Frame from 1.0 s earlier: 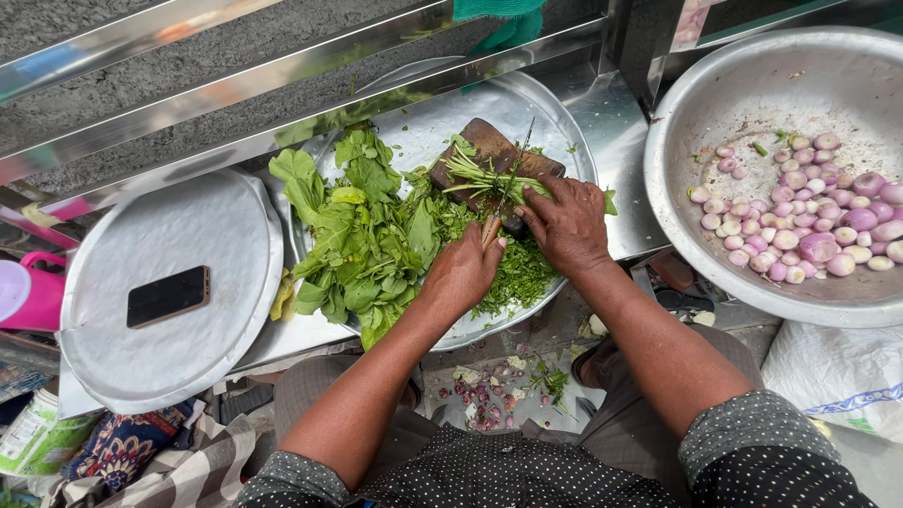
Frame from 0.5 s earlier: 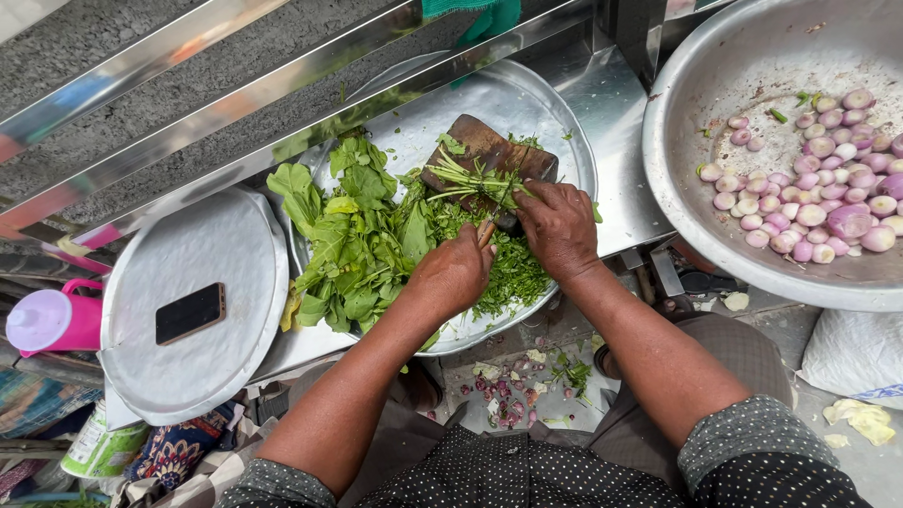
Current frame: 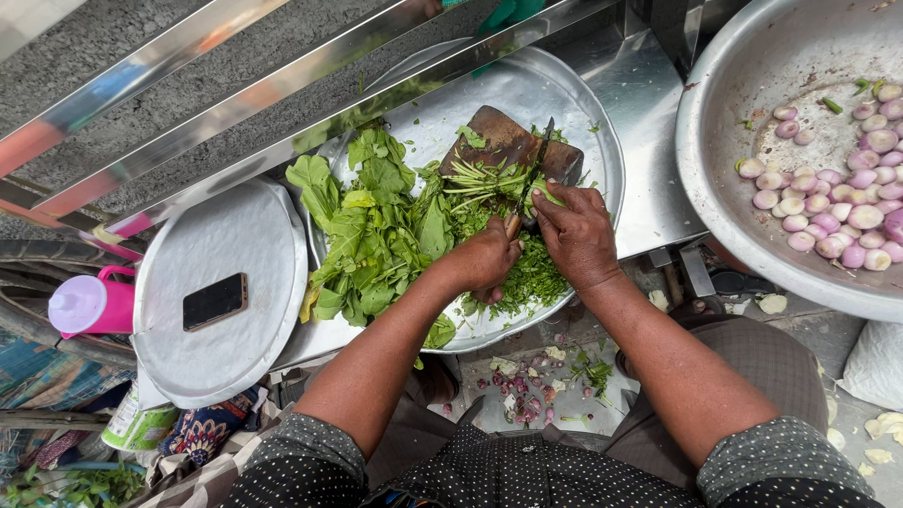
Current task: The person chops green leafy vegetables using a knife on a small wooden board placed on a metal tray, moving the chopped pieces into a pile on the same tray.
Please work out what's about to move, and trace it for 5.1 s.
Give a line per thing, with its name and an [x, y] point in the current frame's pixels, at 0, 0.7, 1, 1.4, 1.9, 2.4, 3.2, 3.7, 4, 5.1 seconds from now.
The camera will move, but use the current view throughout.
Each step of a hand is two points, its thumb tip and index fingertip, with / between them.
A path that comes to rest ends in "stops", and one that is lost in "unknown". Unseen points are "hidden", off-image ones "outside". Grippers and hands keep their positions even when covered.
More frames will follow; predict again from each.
wooden-handled knife: [531, 181] [544, 157] [519, 119] outside [857, 310] [492, 217] [420, 224] [516, 196] [543, 231] [536, 230]
small bunch of leafy greens: [545, 193] [556, 203] [537, 199] [497, 191] [486, 187] [520, 188] [512, 312] [517, 299] [519, 317] [559, 282]
bundle of green stems: [483, 179] [518, 194] [509, 182] [869, 420] [709, 485] [709, 485] [709, 485] [709, 485] [709, 485] hidden
left hand: [522, 245]/[501, 237] [496, 207]/[501, 170] [495, 203]/[483, 155] [794, 411]/[847, 350] [724, 382]/[790, 294] [504, 326]/[491, 277] [484, 304]/[460, 283] [519, 273]/[499, 249] [520, 295]/[510, 261] unknown
right hand: [540, 215]/[535, 196] [542, 224]/[536, 199] [522, 225]/[518, 202] [480, 226]/[479, 197] [486, 222]/[469, 192] [535, 194]/[520, 170] [511, 292]/[507, 252] [523, 279]/[525, 244] [524, 270]/[522, 249] [569, 267]/[574, 245]

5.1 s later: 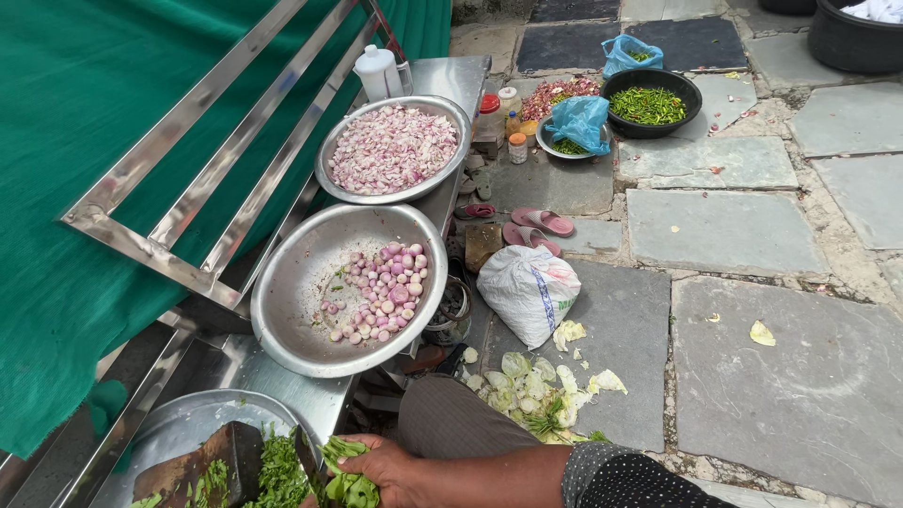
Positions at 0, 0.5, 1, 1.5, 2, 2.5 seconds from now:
wooden-handled knife: [273, 467] [266, 469] outside outside outside [204, 488]
small bunch of leafy greens: [348, 477] [334, 484] [364, 483] [242, 451] [224, 479] [229, 471]
right hand: [339, 461]/[333, 446] [331, 471]/[322, 452] [349, 470]/[340, 448] [251, 450]/[241, 440] [242, 475]/[221, 463] [246, 464]/[236, 461]

